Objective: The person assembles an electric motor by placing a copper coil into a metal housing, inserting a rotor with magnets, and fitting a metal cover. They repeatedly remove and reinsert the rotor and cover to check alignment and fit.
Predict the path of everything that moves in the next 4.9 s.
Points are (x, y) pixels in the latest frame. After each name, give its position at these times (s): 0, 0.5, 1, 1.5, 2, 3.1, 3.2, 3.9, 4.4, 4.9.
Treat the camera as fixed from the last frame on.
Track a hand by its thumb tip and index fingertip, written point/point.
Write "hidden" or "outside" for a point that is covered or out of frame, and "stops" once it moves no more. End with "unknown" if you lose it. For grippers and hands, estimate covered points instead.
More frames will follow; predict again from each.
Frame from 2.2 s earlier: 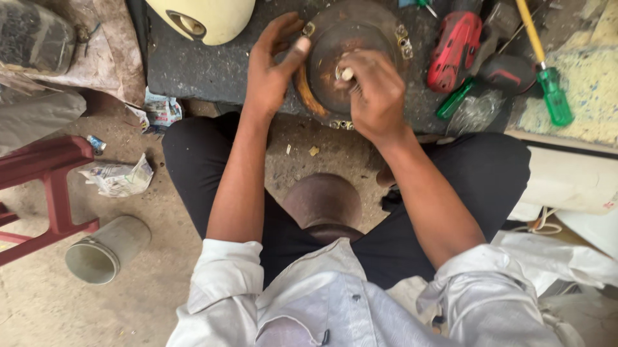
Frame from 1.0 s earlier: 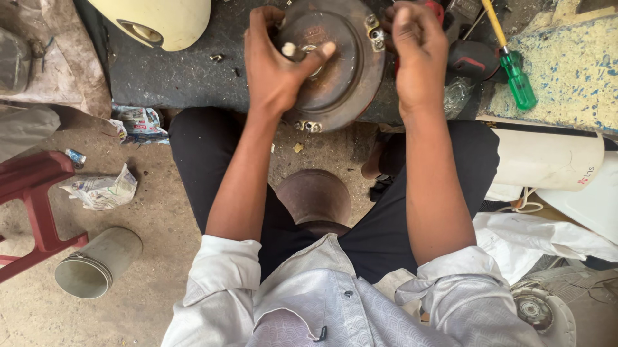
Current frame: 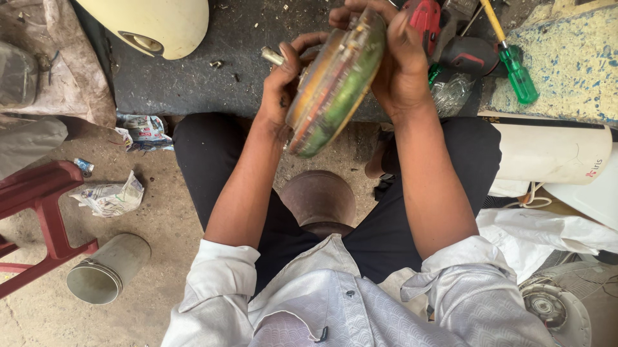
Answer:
rusty round metal motor cover: (317, 85) hidden hidden hidden hidden (311, 34) stops
green and yellow motor housing: (348, 89) (330, 64) (316, 56) (320, 45) (323, 48) (245, 87) (249, 101) (263, 115) (262, 115) (251, 102)
copper coil stator with shaft: (276, 59) hidden hidden hidden hidden (257, 76) (259, 92) (273, 112) (273, 112) (259, 94)
left hand: (284, 52)/(329, 38) (262, 30)/(318, 34) (228, 40)/(274, 34) (267, 39)/(249, 8) (272, 41)/(247, 3) (195, 61)/(240, 49) (191, 61)/(235, 54) (180, 65)/(239, 61) (182, 60)/(243, 54) (186, 65)/(246, 57)
right hand: (407, 27)/(352, 7) (389, 6)/(371, 21) (382, 11)/(373, 11) (383, 15)/outside (377, 20)/outside (264, 131)/(284, 103) (245, 166)/(248, 147) (302, 95)/(307, 74) (356, 43)/(366, 32) (348, 45)/(379, 18)

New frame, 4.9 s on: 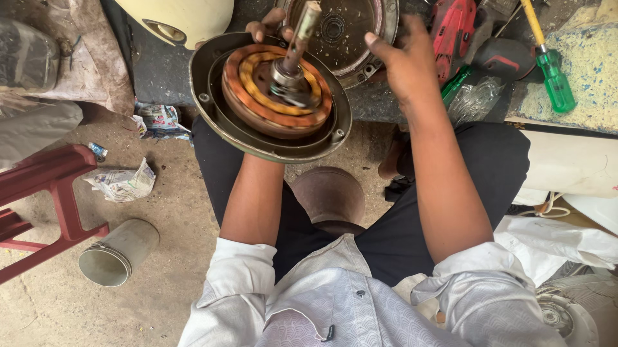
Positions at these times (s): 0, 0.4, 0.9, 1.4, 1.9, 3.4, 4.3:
rusty round metal motor cover: (338, 29) (342, 32) outside hidden hidden hidden hidden
green and yellow motor housing: (270, 96) (260, 97) (270, 82) (301, 69) (330, 47) (331, 63) (331, 63)
copper coil stator with shaft: (277, 89) (266, 86) (275, 74) (306, 63) (338, 46) (342, 61) (336, 54)
left hand: (205, 56)/(267, 50) (197, 47)/(261, 39) (211, 34)/(274, 18) (239, 26)/(300, 8) (259, 27)/(302, 10) (338, 52)/(329, 8) (351, 37)/outside
right hand: (368, 41)/(402, 13) (364, 50)/(378, 20) outside outside (362, 22)/(371, 9) (335, 55)/(332, 44) (399, 45)/outside

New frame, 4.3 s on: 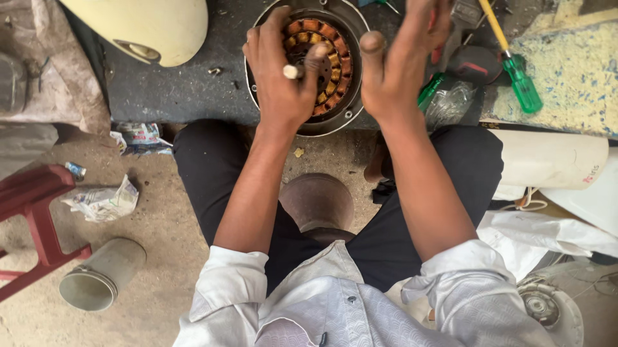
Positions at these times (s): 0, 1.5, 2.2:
copper coil stator with shaft: (311, 67) (302, 85) (306, 76)
left hand: (324, 49)/(288, 13) (324, 92)/(319, 64) (317, 100)/(286, 55)
right hand: (373, 55)/outside (342, 39)/outside (338, 37)/outside

